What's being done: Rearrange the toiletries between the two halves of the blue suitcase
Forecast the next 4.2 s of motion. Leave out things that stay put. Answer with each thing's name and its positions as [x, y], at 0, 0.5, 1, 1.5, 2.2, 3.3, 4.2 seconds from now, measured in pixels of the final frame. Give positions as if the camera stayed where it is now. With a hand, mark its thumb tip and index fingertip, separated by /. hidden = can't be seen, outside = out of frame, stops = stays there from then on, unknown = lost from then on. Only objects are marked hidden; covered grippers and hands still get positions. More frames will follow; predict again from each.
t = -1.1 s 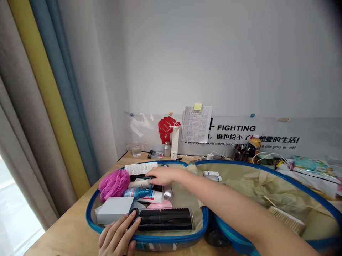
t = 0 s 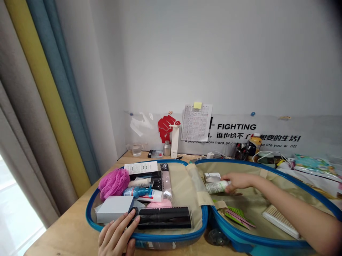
white and green tube: [217, 187] [161, 164] [140, 177] stops
clear printed toiletry packet: hidden hidden hidden [219, 189] [216, 188] [154, 204] [154, 203]
right hand: [228, 192]/[225, 188] [170, 168]/[167, 161] [148, 180]/[147, 175] [187, 155]/[187, 159] [228, 194]/[221, 188] [164, 203]/[156, 202] [220, 176]/[218, 174]

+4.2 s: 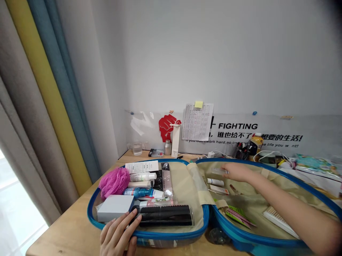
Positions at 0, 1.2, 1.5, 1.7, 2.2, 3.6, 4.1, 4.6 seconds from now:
small white bottle: [215, 182] [213, 181] [214, 169] [200, 156] [170, 184] [166, 184] stops
small white and orange box: [219, 190] [219, 190] [219, 190] [219, 190] hidden [169, 175] [166, 178] [166, 178]
right hand: [222, 175]/[220, 174] [221, 188]/[214, 184] [218, 173]/[216, 172] [202, 159]/[199, 158] [176, 185]/[173, 181] [176, 177]/[172, 178] [208, 175]/[207, 176] unknown

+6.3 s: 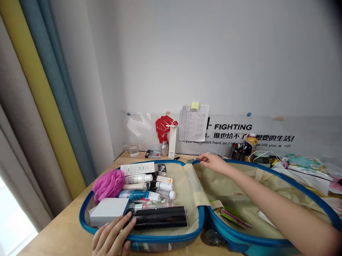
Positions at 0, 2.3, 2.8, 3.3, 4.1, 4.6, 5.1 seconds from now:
slim pink and green packet: [236, 217] [236, 217] [229, 212] [221, 178] [144, 195] stops
wide pink and green packet: [230, 218] [230, 218] [230, 218] [230, 218] [230, 218] [224, 215] [213, 185]
right hand: [201, 163]/[197, 163] [186, 164]/[183, 165] [243, 220]/[238, 216] [229, 191]/[232, 187] [164, 185]/[162, 183] [231, 221]/[225, 215] [219, 184]/[219, 185]

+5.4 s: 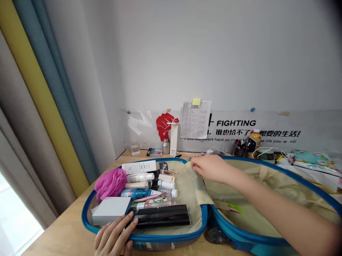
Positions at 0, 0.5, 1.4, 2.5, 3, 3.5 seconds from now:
wide pink and green packet: [191, 165] [148, 200] [152, 201] stops
small green packet: [233, 208] [230, 206] [225, 204] hidden hidden hidden
white brush with tan bristles: [286, 219] [286, 219] hidden hidden [285, 221] [261, 192]
right hand: [196, 164]/[194, 168] [158, 189]/[153, 191] [232, 217]/[235, 214] [177, 175]/[172, 178] [280, 211]/[280, 203] [261, 190]/[254, 178]

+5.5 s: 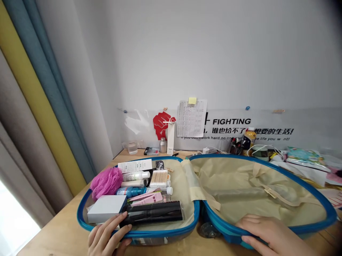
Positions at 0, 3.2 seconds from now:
blue suitcase: [200, 197] [185, 200]
left hand: [123, 231]/[128, 225] [173, 218]/[169, 196]

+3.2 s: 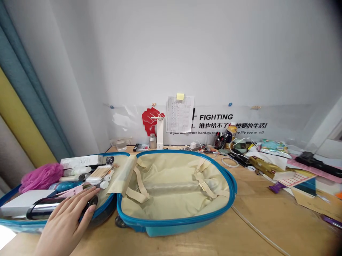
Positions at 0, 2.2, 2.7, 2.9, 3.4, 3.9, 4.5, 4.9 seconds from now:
long white printed box: [80, 161] [80, 161] [80, 161] [87, 157] [94, 157] [113, 138] [179, 194] [175, 191]
left hand: [92, 207]/[98, 189] [71, 205]/[92, 188] [70, 165]/[75, 163] [84, 159]/[82, 153] [103, 157]/[101, 152] [117, 144]/[119, 129] [179, 208]/[189, 184] [175, 209]/[181, 184]

